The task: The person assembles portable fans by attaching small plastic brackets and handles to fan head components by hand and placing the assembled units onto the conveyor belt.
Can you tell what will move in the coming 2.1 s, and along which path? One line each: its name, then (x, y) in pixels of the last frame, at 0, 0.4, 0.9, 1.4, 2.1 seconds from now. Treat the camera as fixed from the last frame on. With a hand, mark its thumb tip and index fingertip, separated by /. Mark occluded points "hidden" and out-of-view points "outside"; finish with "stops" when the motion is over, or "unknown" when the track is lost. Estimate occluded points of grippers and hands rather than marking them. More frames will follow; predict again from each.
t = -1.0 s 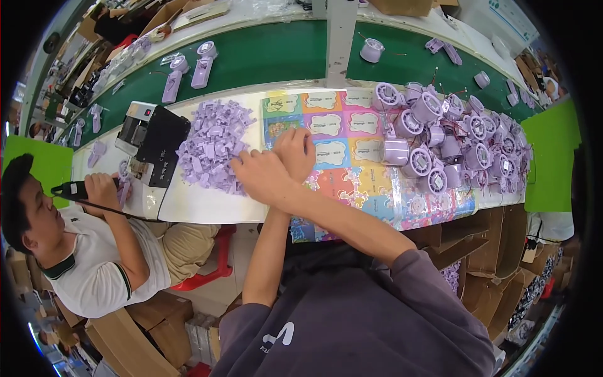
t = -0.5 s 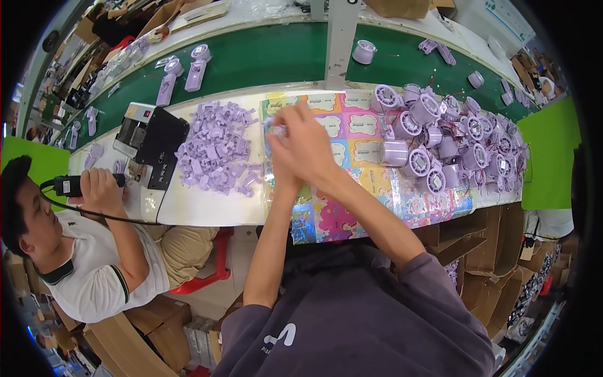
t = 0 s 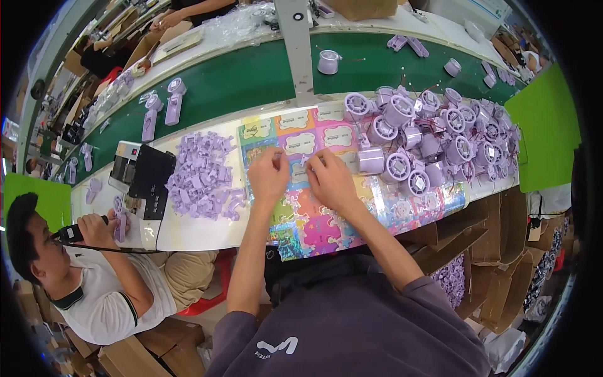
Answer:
round purple fan head: (328, 62) (328, 62) (314, 56) (255, 152) (274, 193)
small purple plastic bracket: (305, 160) (309, 162) (312, 165) (306, 169) (295, 177)
left hand: (282, 154)/(281, 152) (272, 58)/(271, 48) (299, 56)/(296, 48) (248, 155)/(235, 137) (275, 187)/(270, 173)
right hand: (310, 170)/(311, 165) (309, 176)/(310, 165) (307, 179)/(304, 165) (311, 170)/(307, 158) (302, 192)/(295, 181)

